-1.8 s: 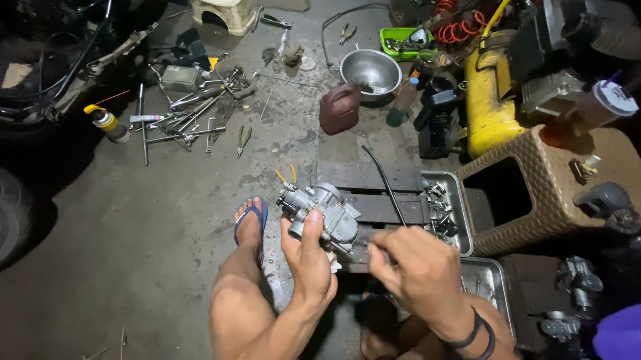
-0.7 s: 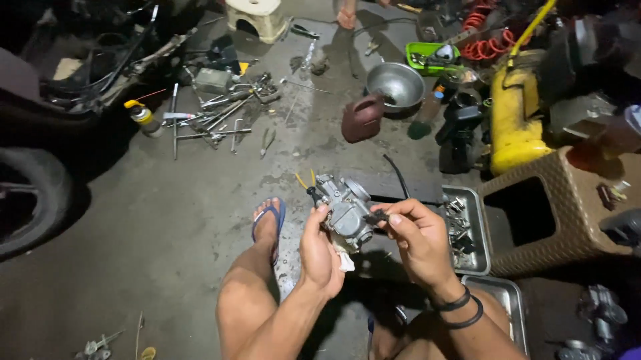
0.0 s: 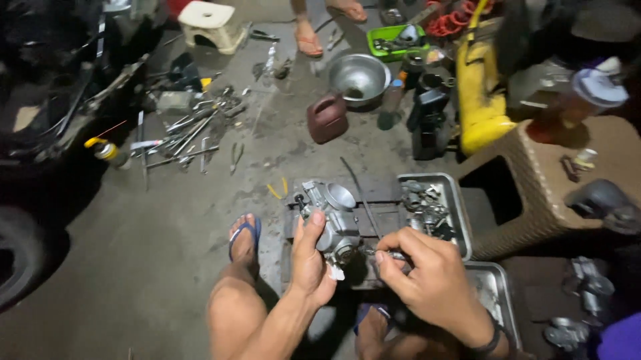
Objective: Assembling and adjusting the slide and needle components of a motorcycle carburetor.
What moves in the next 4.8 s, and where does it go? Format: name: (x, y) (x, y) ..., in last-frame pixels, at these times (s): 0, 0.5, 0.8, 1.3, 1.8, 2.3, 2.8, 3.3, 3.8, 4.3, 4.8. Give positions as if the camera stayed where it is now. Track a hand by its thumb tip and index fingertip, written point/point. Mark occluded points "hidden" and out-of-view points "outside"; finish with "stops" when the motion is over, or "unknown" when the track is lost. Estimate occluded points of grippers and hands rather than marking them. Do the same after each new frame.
silver motorcycle carburetor: (332, 223) (326, 225) (306, 238) (302, 243) (306, 239) (303, 241) stops
small metal wire brush: (386, 254) (376, 245) (353, 255) (350, 256) (361, 259) (361, 254) (352, 258) (359, 248) (351, 262) (355, 248) (350, 261)
left hand: (318, 217)/(324, 206) (314, 217)/(318, 207) (294, 234)/(290, 224) (290, 239)/(280, 229) (295, 238)/(279, 236) (292, 238)/(278, 231) stops
right hand: (383, 258)/(383, 251) (373, 251)/(372, 248) (352, 262)/(353, 262) (344, 257)/(346, 255) (354, 259)/(353, 260) (352, 255)/(354, 253) (349, 260)/(350, 257) (352, 255)/(354, 251) (350, 261)/(351, 259) stops

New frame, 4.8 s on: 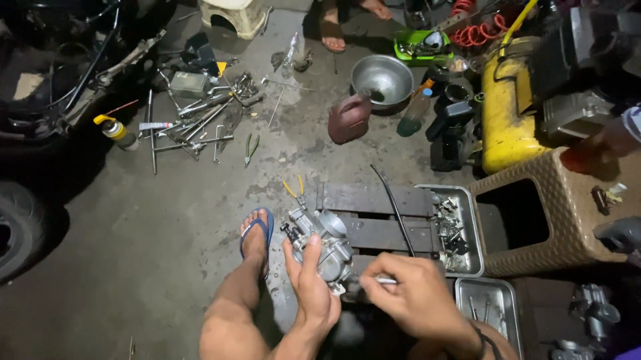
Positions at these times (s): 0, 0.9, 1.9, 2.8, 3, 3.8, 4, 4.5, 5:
small metal wire brush: (376, 280) (381, 262) (381, 277) (383, 266) (384, 264) (380, 259) (380, 263) (375, 277) (374, 271)

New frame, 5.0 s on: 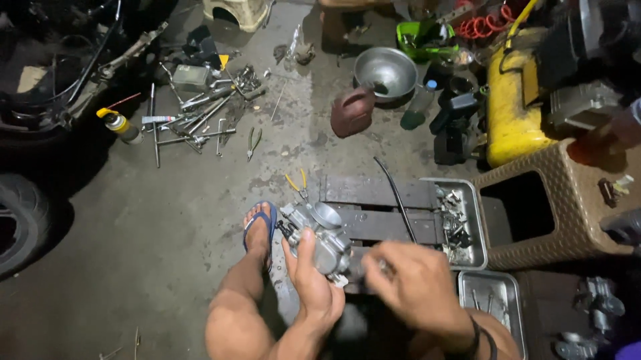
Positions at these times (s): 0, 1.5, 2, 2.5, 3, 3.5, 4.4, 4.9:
small metal wire brush: (375, 264) (370, 266) (369, 269) (373, 265) (372, 266) (371, 270) (373, 273) (392, 226)
left hand: (307, 239)/(299, 218) (303, 237)/(293, 219) (304, 238)/(294, 219) (303, 241)/(288, 218) (304, 242)/(285, 220) (304, 241)/(286, 219) (305, 242)/(285, 221) (303, 236)/(333, 226)
right hand: (369, 269)/(374, 266) (364, 268)/(369, 265) (365, 271)/(370, 267) (366, 272)/(369, 269) (366, 273)/(369, 270) (365, 273)/(368, 269) (365, 274)/(369, 269) (400, 233)/(393, 230)

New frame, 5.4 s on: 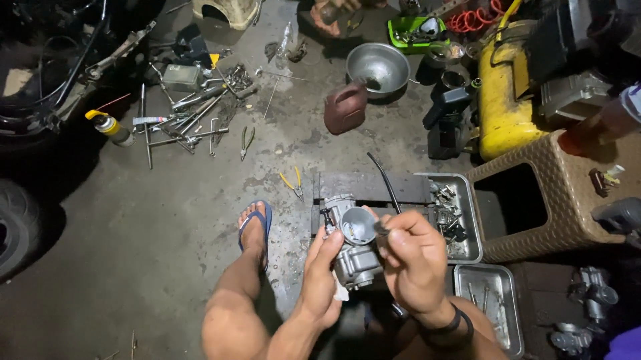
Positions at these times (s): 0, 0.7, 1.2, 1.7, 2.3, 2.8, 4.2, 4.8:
silver motorcycle carburetor: (353, 240) (294, 237) (296, 239) (295, 240) (295, 239) (294, 239) (294, 236) (292, 246)
small metal wire brush: (384, 230) (360, 260) (357, 262) (358, 265) (358, 262) (356, 265) (357, 260) (354, 277)
left hand: (339, 238)/(349, 218) (293, 240)/(292, 219) (299, 247)/(279, 216) (299, 247)/(277, 217) (297, 247)/(279, 218) (298, 247)/(278, 217) (297, 247)/(276, 216) (295, 248)/(283, 222)
right hand: (396, 236)/(389, 233) (358, 266)/(359, 261) (354, 269)/(355, 264) (352, 271)/(354, 264) (353, 269)/(354, 262) (351, 269)/(354, 265) (352, 269)/(353, 262) (350, 273)/(352, 268)

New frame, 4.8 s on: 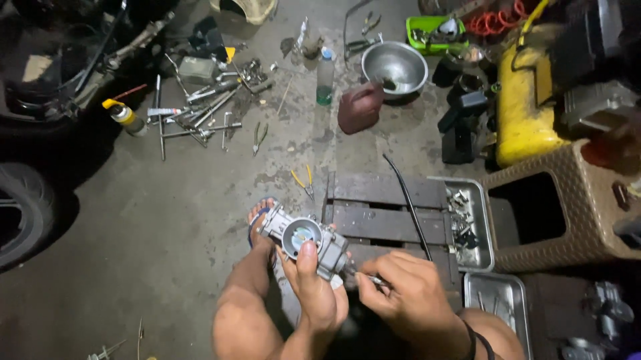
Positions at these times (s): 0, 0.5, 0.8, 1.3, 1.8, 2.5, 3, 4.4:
silver motorcycle carburetor: (306, 242) (309, 238) (312, 233) (315, 238) (314, 236) (317, 234) (313, 233) (322, 237)
small metal wire brush: (369, 277) (370, 272) (382, 263) (379, 268) (375, 266) (383, 257) (383, 256) (383, 278)
left hand: (308, 244)/(296, 218) (308, 243)/(306, 217) (305, 239)/(319, 219) (308, 240)/(321, 218) (311, 242)/(310, 215) (312, 240)/(321, 216) (308, 240)/(316, 216) (306, 243)/(323, 222)
right hand: (364, 273)/(367, 268) (368, 272)/(368, 266) (377, 269)/(377, 266) (371, 270)/(372, 264) (367, 272)/(369, 267) (377, 263)/(378, 260) (375, 266)/(375, 262) (377, 281)/(379, 277)

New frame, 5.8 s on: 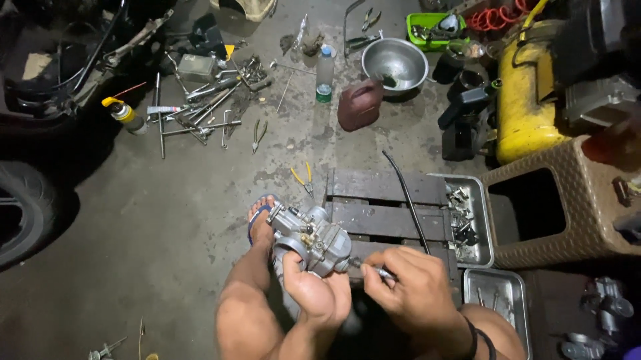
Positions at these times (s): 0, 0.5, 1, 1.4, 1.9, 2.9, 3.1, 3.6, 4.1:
small metal wire brush: (373, 269) (375, 266) (371, 274) (379, 273) (389, 264) (386, 263) (384, 261) (384, 271) (382, 272)

